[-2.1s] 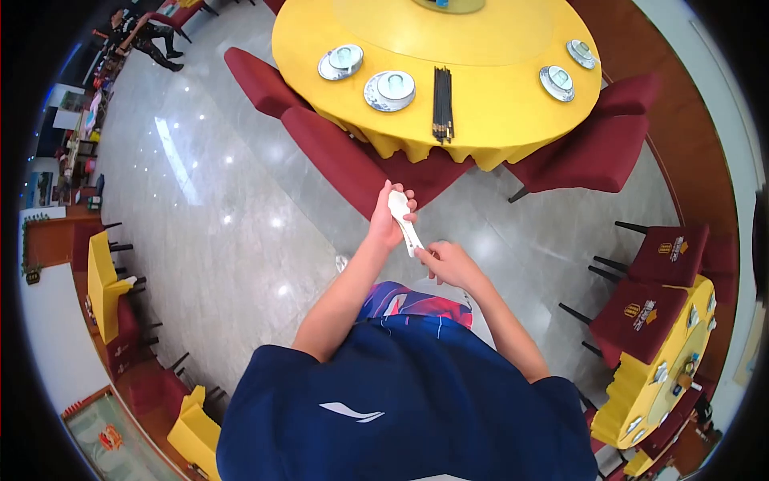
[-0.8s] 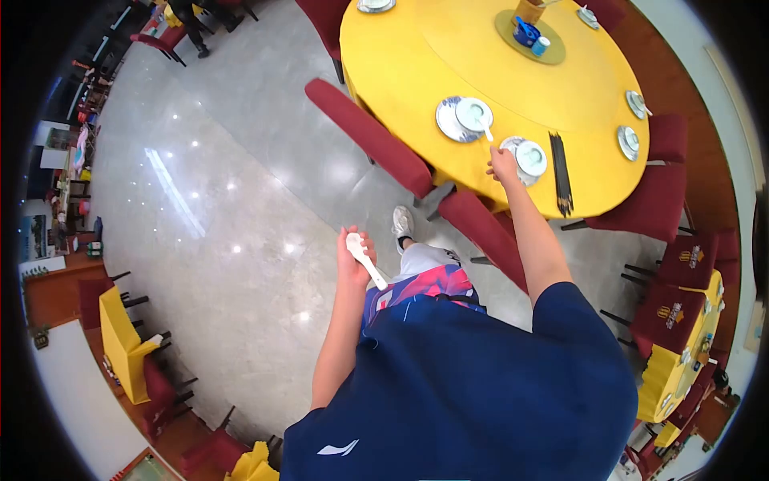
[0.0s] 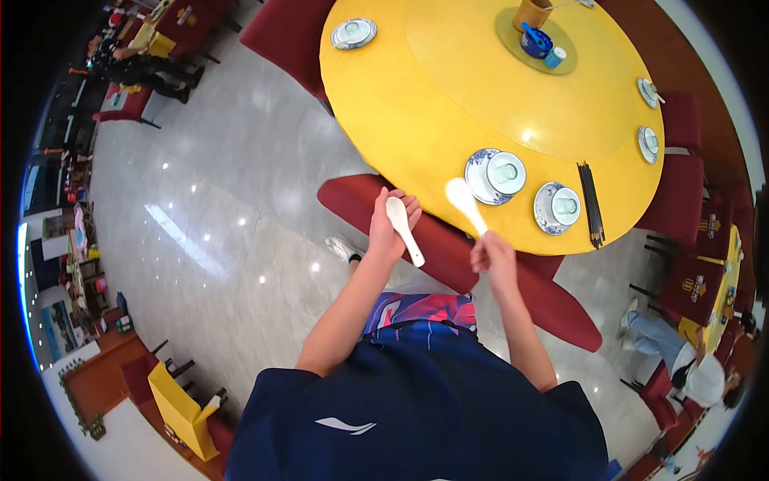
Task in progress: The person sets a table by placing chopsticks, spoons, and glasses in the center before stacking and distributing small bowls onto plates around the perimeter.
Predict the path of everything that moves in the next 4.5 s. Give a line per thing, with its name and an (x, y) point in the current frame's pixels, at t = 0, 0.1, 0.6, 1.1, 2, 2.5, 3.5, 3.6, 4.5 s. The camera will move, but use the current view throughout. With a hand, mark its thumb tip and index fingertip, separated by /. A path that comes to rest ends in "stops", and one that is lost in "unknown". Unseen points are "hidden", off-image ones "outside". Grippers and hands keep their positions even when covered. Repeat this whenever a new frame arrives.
stack of white spoons: (401, 225) (372, 206) (240, 194) (220, 163) (245, 40) (237, 12) outside outside outside
white ceramic spoon: (464, 202) (393, 200) hidden hidden hidden hidden hidden hidden hidden
white ceramic spoon: (356, 35) (356, 35) (356, 35) (356, 35) (359, 38) (241, 3) hidden hidden hidden
left hand: (380, 189)/(398, 193) (352, 171)/(371, 173) (234, 168)/(242, 170) (215, 140)/(222, 140) (250, 25)/(253, 26) outside outside outside outside
right hand: (487, 231)/(478, 247) (414, 232)/(403, 249) (241, 215)/(262, 234) (223, 171)/(230, 187) (339, 41)/(341, 52) (223, 11)/(219, 17) outside outside outside

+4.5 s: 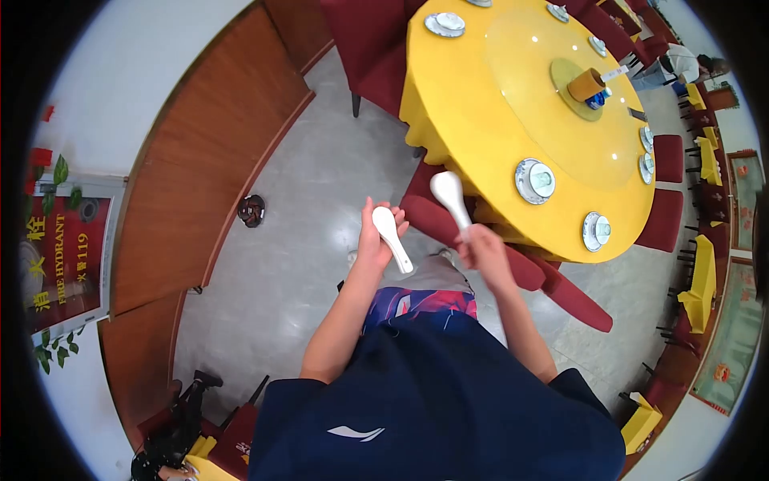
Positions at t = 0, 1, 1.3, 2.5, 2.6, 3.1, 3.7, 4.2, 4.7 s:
stack of white spoons: (389, 234) (267, 100) (290, 44) outside outside outside outside outside outside
white ceramic spoon: hidden (448, 24) (448, 24) (448, 24) (451, 25) outside outside hidden hidden
left hand: (367, 198)/(386, 204) (256, 82)/(265, 85) (286, 29)/(295, 33) outside outside outside outside outside outside
right hand: (470, 230)/(459, 240) (275, 104)/(278, 123) (292, 50)/(287, 65) (438, 25)/(442, 36) (442, 27)/(443, 37) outside outside outside outside

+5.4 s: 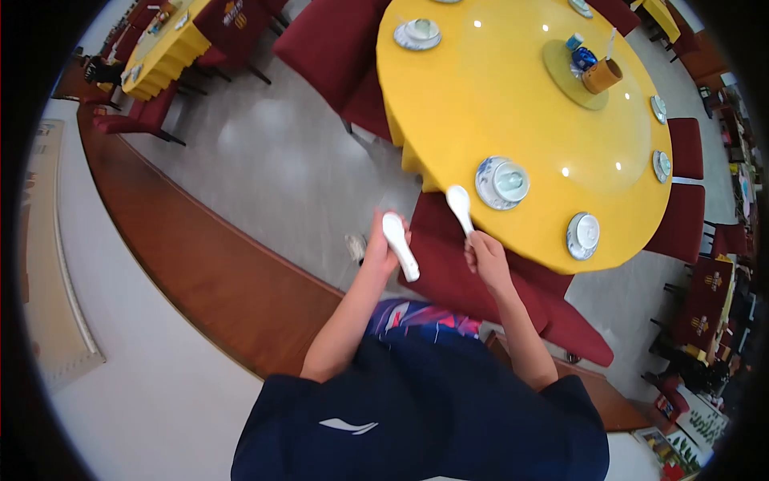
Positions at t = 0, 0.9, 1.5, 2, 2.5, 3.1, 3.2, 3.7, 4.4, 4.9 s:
stack of white spoons: (399, 243) (255, 191) (288, 81) (292, 53) (271, 57) (219, 47) (215, 46) (223, 24) outside outside
white ceramic spoon: (411, 26) (411, 26) (411, 26) (411, 26) outside (223, 46) (219, 45) (227, 23) hidden hidden
left hand: (373, 208)/(393, 213) (242, 167)/(257, 165) (287, 68)/(293, 66) (288, 38)/(296, 39) (265, 43)/(276, 44) (227, 40)/(238, 42) (223, 39)/(231, 41) (231, 20)/(238, 21) outside outside
right hand: (473, 234)/(468, 250) (250, 196)/(261, 206) (288, 83)/(288, 98) (387, 16)/(400, 13) outside (209, 47)/(210, 39) (205, 51)/(205, 41) (214, 26)/(217, 20) outside outside

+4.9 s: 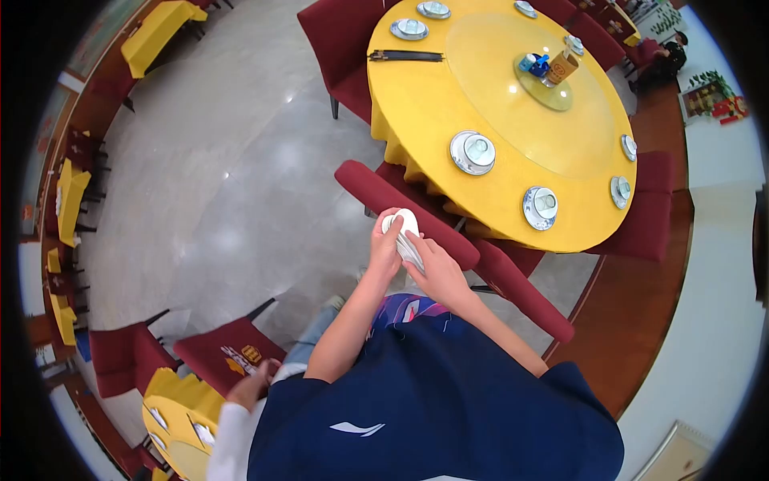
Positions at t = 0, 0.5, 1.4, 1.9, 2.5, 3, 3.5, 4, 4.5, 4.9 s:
stack of white spoons: (405, 236) (368, 178) (309, 80) (363, 75) (427, 70) (434, 68) stops
left hand: (399, 216)/(399, 210) (368, 152)/(368, 148) (316, 61)/(323, 62) (377, 62)/(384, 63) (438, 68)/(442, 68) (443, 68)/(449, 66) (441, 68)/(452, 62) (440, 55)/(446, 52) (410, 42)/(415, 39) (395, 52)/(409, 40)
right hand: (409, 264)/(412, 235) (379, 175)/(374, 159) (294, 87)/(316, 77) (356, 73)/(369, 76) (430, 73)/(432, 73) (438, 70)/(441, 71) (435, 68)/(440, 72) (434, 63)/(439, 66) (430, 64)/(438, 71) (415, 68)/(426, 77)

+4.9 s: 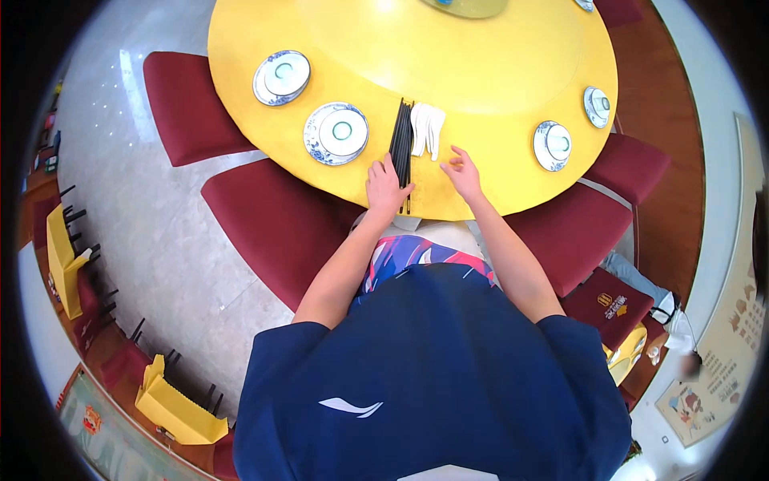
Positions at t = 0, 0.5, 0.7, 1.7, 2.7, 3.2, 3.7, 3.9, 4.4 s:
small clear glass: (342, 130) (342, 130) (342, 130) (342, 131) (460, 139) (454, 119) (446, 116) stops
small clear glass: (560, 144) (560, 144) (560, 144) (560, 144) (567, 145) (499, 135) (468, 122) stops
left hand: (411, 185)/(388, 154) (400, 176)/(383, 147) (397, 178)/(387, 152) (352, 140)/(337, 118) (472, 145)/(470, 126) (459, 126)/(458, 108) (450, 134)/(435, 96) (449, 146)/(431, 107) (432, 130)/(413, 101)
right hand: (441, 164)/(452, 151) (431, 149)/(439, 136) (430, 150)/(436, 138) (514, 189)/(528, 181) (563, 149)/(574, 142) (498, 143)/(507, 131) (467, 129)/(476, 114) stops

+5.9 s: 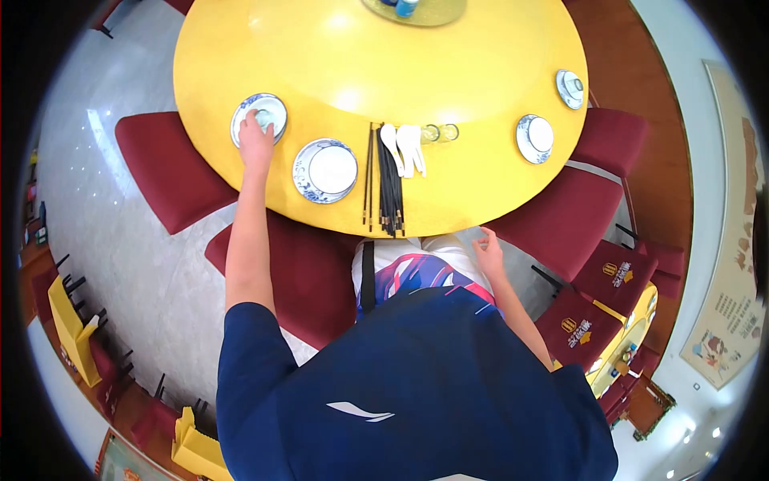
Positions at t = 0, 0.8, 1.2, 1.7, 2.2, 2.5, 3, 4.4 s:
small clear glass: (262, 119) (492, 140) (481, 138) (478, 129) stops
small clear glass: (574, 85) (574, 85) (568, 84) (557, 112) (492, 125) stops
left hand: (272, 125)/(254, 110) (496, 151)/(499, 127) (488, 146)/(488, 127) (486, 138)/(486, 113) (444, 260)/(432, 244) (410, 315)/(395, 307) (398, 373)/(395, 364) (163, 324)/(164, 320)
right hand: (474, 242)/(484, 228) (581, 113)/(590, 106) (566, 85)/(573, 75) (554, 116)/(559, 100) (495, 135)/(497, 113) (502, 175)/(517, 149) (469, 315)/(469, 299) (147, 221)/(160, 208)

